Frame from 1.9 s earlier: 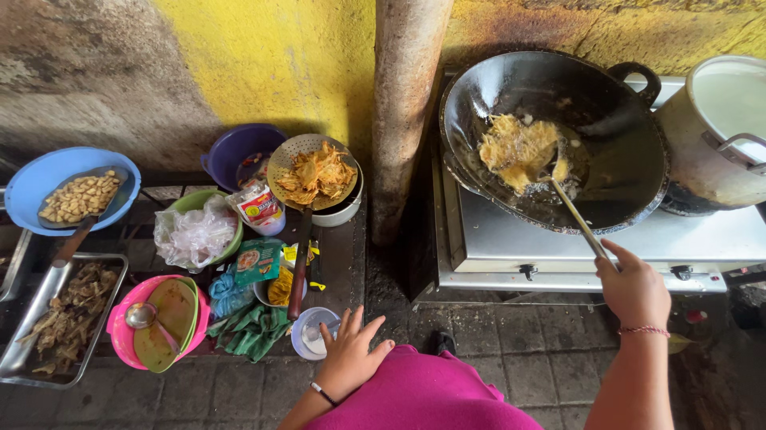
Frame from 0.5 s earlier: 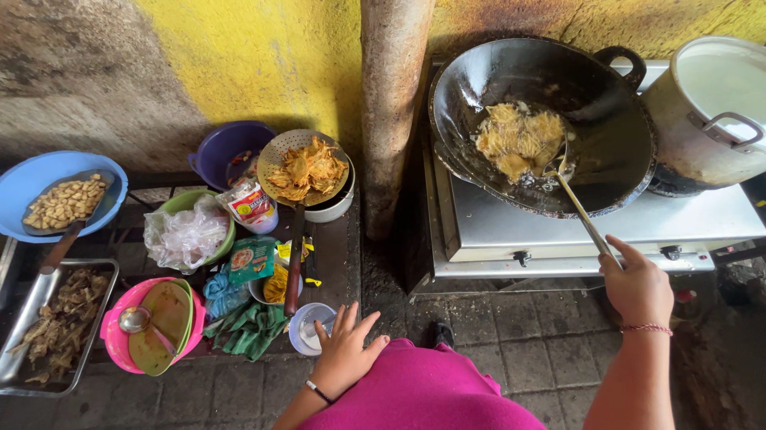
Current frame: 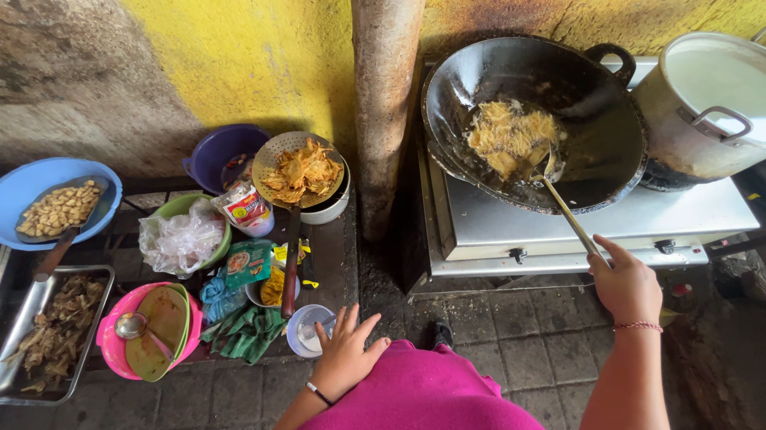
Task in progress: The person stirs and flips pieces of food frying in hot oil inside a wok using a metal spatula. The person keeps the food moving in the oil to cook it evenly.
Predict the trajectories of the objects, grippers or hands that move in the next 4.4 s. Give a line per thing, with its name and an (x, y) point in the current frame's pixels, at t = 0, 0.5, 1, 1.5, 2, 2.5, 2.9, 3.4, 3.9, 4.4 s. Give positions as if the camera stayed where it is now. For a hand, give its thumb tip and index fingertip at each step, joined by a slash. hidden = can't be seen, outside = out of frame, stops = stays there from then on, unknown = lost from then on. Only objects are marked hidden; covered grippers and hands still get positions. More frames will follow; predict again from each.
long-handled metal spatula: (560, 203) (582, 191) (583, 184) (573, 176) (590, 161) (624, 161) (577, 161) (574, 158) (586, 148) (607, 138)
left hand: (387, 343)/(376, 317) (397, 344)/(383, 318) (440, 350)/(422, 326) (454, 353)/(434, 330) (452, 353)/(430, 331) (454, 348)/(432, 326) stops
right hand: (592, 257)/(598, 236) (617, 251)/(622, 231) (630, 237)/(632, 219) (619, 226)/(618, 210) (650, 213)/(652, 193) (688, 156)/(662, 151) (635, 180)/(623, 181) (631, 195)/(618, 187) (647, 178)/(630, 177) (671, 165)/(664, 164)

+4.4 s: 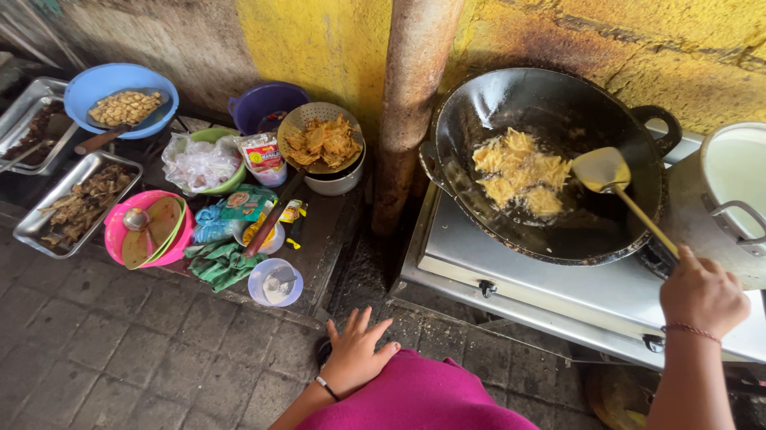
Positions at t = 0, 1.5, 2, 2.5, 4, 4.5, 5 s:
long-handled metal spatula: (630, 204) (569, 195) (563, 218) (602, 229) (576, 234) (545, 216) (543, 212)
left hand: (396, 348)/(388, 322) (361, 348)/(352, 305) (358, 380)/(353, 319) (368, 376)/(369, 320) (413, 354)/(407, 320) (421, 354)/(415, 321) (424, 353)/(417, 321)
right hand: (687, 254)/(682, 252) (576, 281)/(563, 270) (534, 292)/(534, 307) (562, 321)/(555, 328) (665, 261)/(651, 238) (602, 254)/(611, 251) (597, 261)/(605, 257)

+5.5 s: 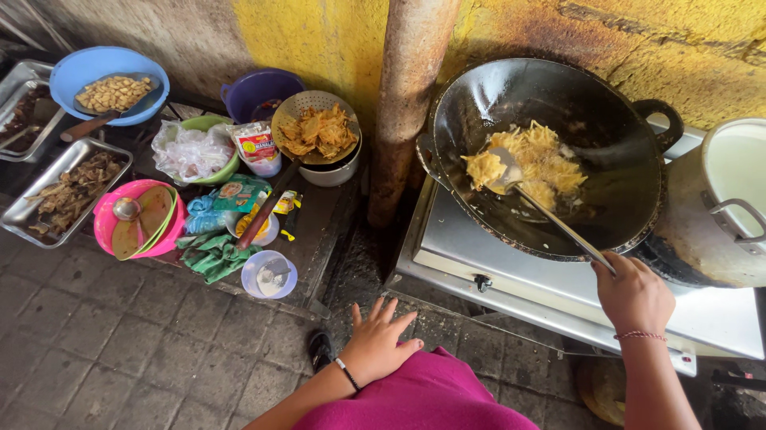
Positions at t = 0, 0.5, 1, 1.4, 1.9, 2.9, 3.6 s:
long-handled metal spatula: (539, 207) (569, 193) (579, 175) (573, 178) (538, 171) (366, 155) (298, 142)
left hand: (422, 346)/(414, 313) (421, 345)/(413, 313) (416, 344)/(408, 313) (414, 345)/(406, 313) (410, 346)/(402, 316) (320, 315)/(312, 268) (233, 319)/(224, 277)
right hand: (597, 260)/(605, 255) (626, 260)/(634, 255) (631, 243)/(639, 240) (609, 238)/(606, 229) (580, 228)/(579, 217) (404, 236)/(401, 212) (306, 200)/(301, 164)

